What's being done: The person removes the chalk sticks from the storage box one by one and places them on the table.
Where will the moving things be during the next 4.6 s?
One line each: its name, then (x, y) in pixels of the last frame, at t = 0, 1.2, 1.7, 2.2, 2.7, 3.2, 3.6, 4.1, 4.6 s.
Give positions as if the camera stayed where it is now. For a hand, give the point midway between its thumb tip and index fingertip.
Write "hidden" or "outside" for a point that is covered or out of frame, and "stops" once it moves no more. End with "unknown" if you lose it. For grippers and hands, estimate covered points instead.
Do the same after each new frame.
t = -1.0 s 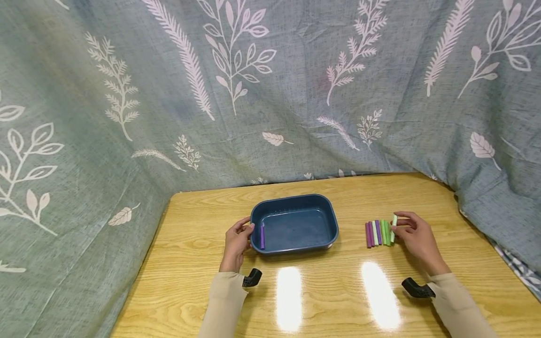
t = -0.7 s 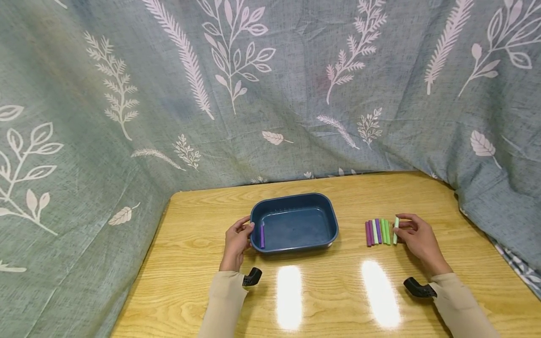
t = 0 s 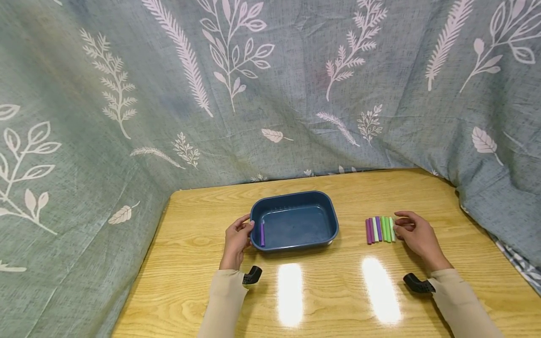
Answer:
right hand: (390, 221) (335, 206) (303, 208) (278, 215) (265, 218) (258, 222) (256, 228) (255, 229) (255, 233)

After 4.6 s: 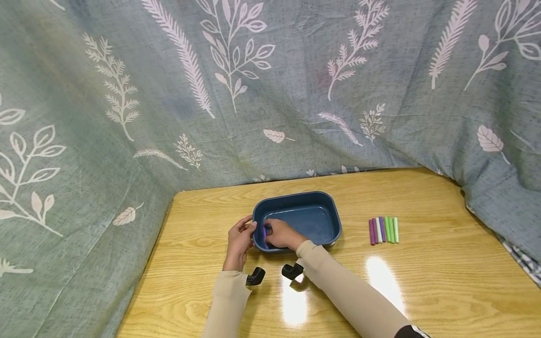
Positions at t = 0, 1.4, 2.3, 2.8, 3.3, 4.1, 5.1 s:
purple chalk stick: (265, 235) (278, 225) (334, 214) (364, 214) (383, 215) (401, 223) (404, 230)
right hand: (258, 234) (270, 223) (326, 207) (357, 207) (377, 211) (395, 217) (398, 224)

